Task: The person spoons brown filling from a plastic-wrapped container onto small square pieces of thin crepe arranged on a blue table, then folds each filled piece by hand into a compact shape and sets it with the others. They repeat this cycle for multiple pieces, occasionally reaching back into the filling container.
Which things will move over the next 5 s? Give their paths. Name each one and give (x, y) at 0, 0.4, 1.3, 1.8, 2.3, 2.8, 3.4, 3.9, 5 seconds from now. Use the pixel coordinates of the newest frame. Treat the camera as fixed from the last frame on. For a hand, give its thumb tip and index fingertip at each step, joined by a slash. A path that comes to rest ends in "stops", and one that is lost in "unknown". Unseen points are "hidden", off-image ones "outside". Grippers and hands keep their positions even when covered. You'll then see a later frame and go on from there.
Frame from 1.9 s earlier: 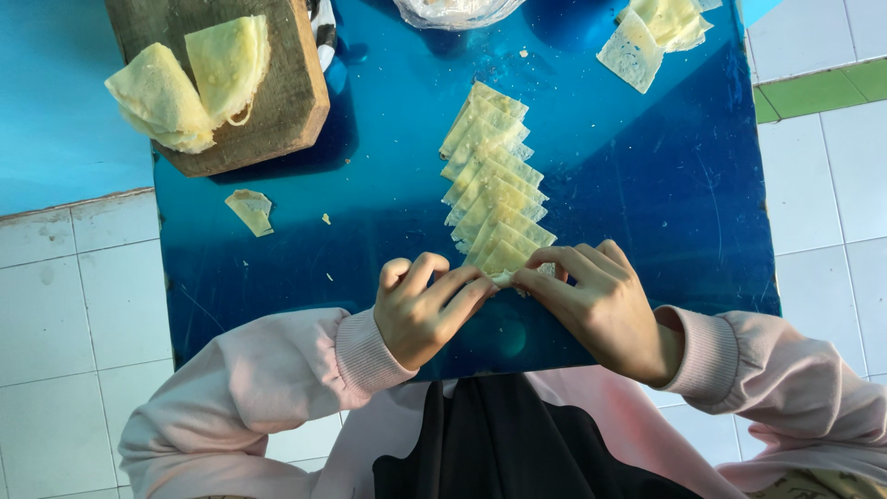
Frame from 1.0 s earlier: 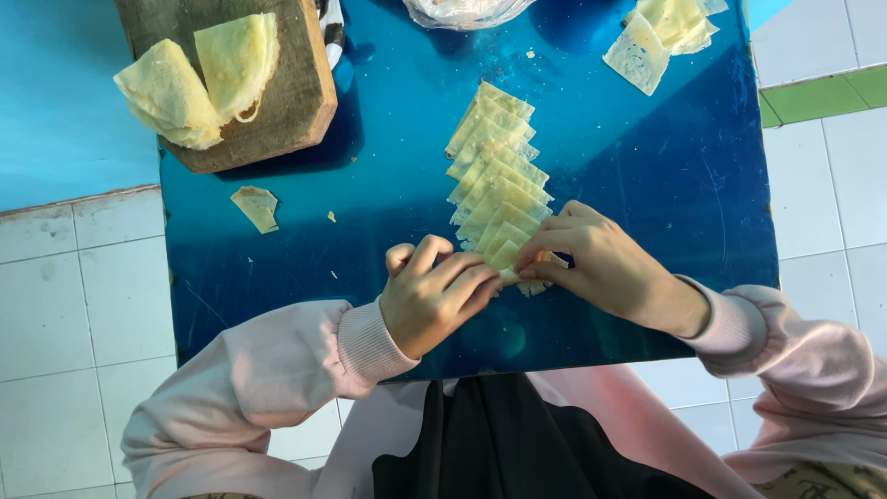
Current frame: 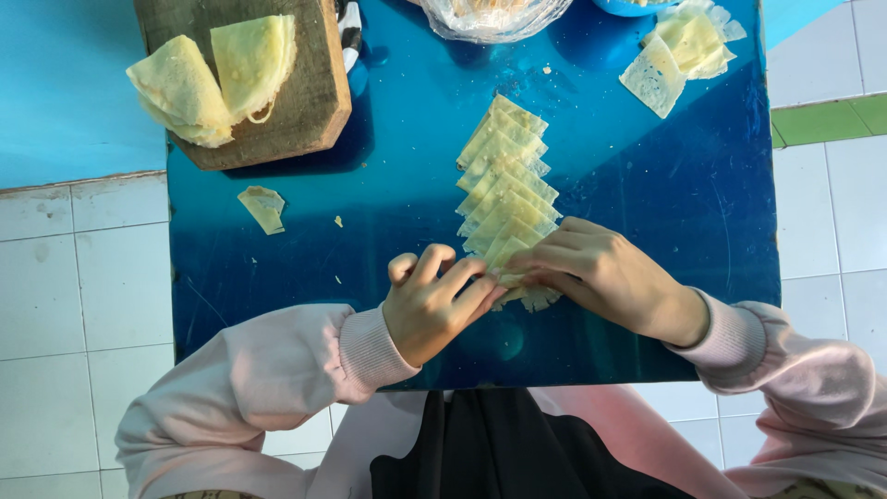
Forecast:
thin yellow crepe piece: (507, 277) (510, 281) (511, 276) (506, 272) (507, 266) (515, 233) (630, 447) hidden hidden
left hand: (501, 288)/(490, 281) (504, 292)/(499, 279) (506, 290)/(499, 273) (506, 282)/(494, 271) (503, 283)/(493, 263) (486, 292)/(483, 277) (471, 276)/(470, 269) (458, 264)/(459, 266) (457, 289)/(473, 278)
right hand: (532, 287)/(518, 270) (529, 290)/(518, 273) (529, 292)/(522, 271) (531, 294)/(520, 267) (528, 285)/(517, 254) (529, 246)/(533, 223) (649, 452)/(636, 429) (576, 280)/(564, 270) (586, 352)/(587, 332)

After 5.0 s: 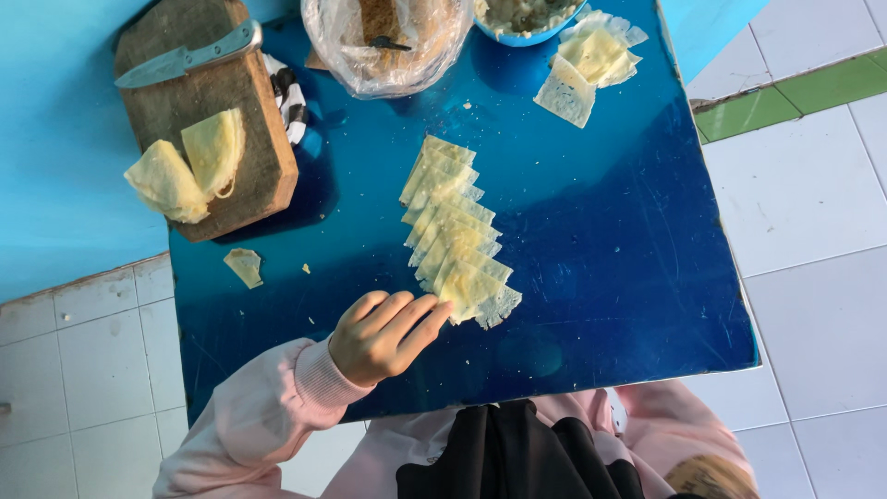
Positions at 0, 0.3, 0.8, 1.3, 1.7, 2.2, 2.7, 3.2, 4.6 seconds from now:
left hand: (433, 312)/(445, 299) (433, 310)/(447, 298) (445, 301)/(455, 293) (453, 307)/(457, 300) (456, 311)/(456, 303) (461, 309)/(459, 303) (465, 312)/(459, 306) (468, 315)/(461, 308) (480, 315)/(478, 312)
right hand: (607, 362)/(607, 341) (627, 416)/(614, 381) (657, 242)/(631, 210) (549, 57)/(524, 26) (588, 77)/(556, 55) (594, 64)/(559, 39) (526, 286)/(490, 265) (533, 307)/(499, 277) (437, 14)/outside

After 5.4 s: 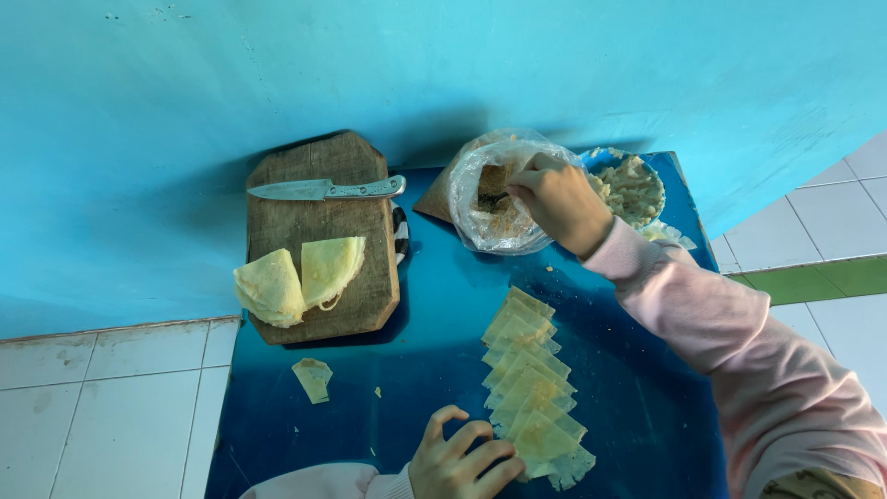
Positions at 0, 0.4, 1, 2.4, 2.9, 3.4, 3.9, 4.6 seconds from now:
small black spoon: (493, 198) (510, 187) (545, 396) (565, 434) (576, 331) hidden hidden (506, 189)
left hand: (513, 469)/(513, 466) (514, 467)/(513, 461) (510, 456)/(510, 451) (507, 443)/(514, 438) (509, 459)/(516, 449) (516, 471)/(513, 466) (518, 475)/(516, 466) (519, 468)/(514, 459)
right hand: (513, 192)/(512, 187) (537, 184)/(536, 176) (591, 392)/(583, 376) (603, 455)/(596, 439) (620, 351)/(614, 331) (526, 203)/(514, 190) (501, 199)/(503, 196) (525, 187)/(523, 178)

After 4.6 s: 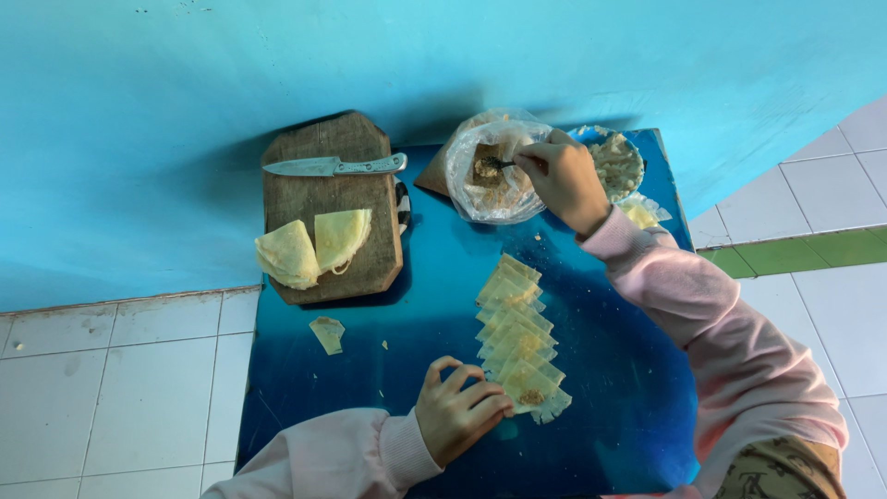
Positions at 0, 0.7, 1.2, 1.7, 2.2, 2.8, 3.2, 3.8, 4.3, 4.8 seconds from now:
small black spoon: (500, 164) (538, 377) (534, 381) (540, 380) (555, 345) (499, 181) (492, 188) stops
left hand: (510, 413)/(505, 405) (500, 399)/(496, 395) (501, 398)/(498, 392) (503, 399)/(501, 394) (503, 405)/(504, 400) (514, 402)/(525, 388) (514, 406)/(520, 388) (510, 415)/(520, 402) stops
right hand: (519, 162)/(517, 154) (565, 379)/(559, 367) (564, 388)/(559, 375) (571, 387)/(565, 373) (589, 354)/(584, 339) (511, 188)/(519, 172) (567, 390)/(561, 371) (569, 411)/(559, 395) (556, 418)/(540, 397) (549, 417)/(539, 399)

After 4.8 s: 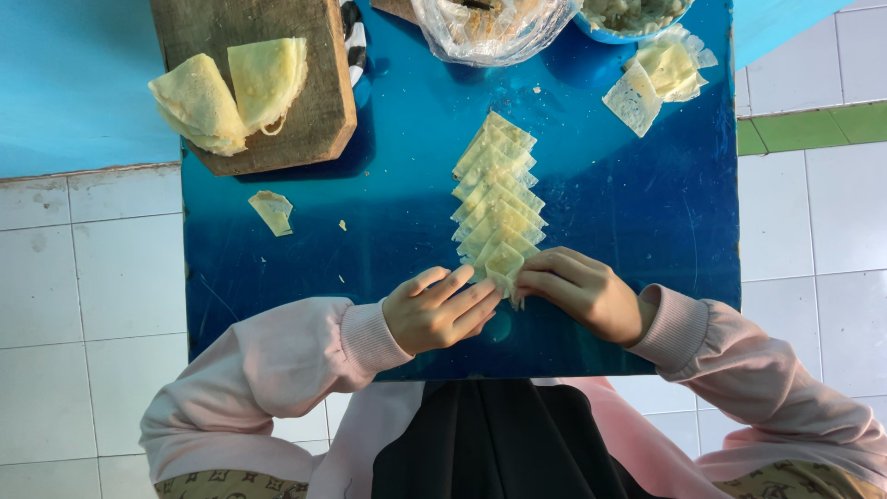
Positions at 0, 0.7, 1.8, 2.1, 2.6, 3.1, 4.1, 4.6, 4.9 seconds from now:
left hand: (492, 307)/(495, 286) (493, 305)/(496, 288) (503, 314)/(495, 284) (502, 298)/(494, 283) (496, 288)/(488, 281) (494, 295)/(491, 272) (494, 280)/(484, 271) (491, 284)/(490, 277) (491, 285)/(490, 277)

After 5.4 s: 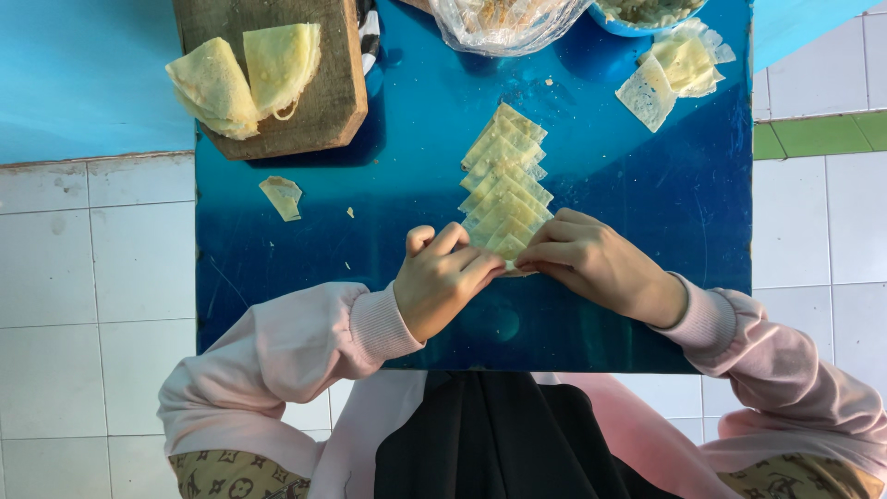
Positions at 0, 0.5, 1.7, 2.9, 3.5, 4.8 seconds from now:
thin yellow crepe piece: (509, 262) (513, 260) (511, 261) (514, 256) (514, 253) (505, 239)
left hand: (500, 269)/(493, 264) (497, 268)/(491, 266) (506, 270)/(502, 260) (509, 269)/(501, 262) (511, 266)/(502, 256) (503, 256)/(501, 225)
right hand: (530, 274)/(522, 262) (527, 267)/(525, 257) (527, 279)/(523, 262) (533, 270)/(522, 254) (530, 270)/(522, 251) (532, 254)/(517, 232)

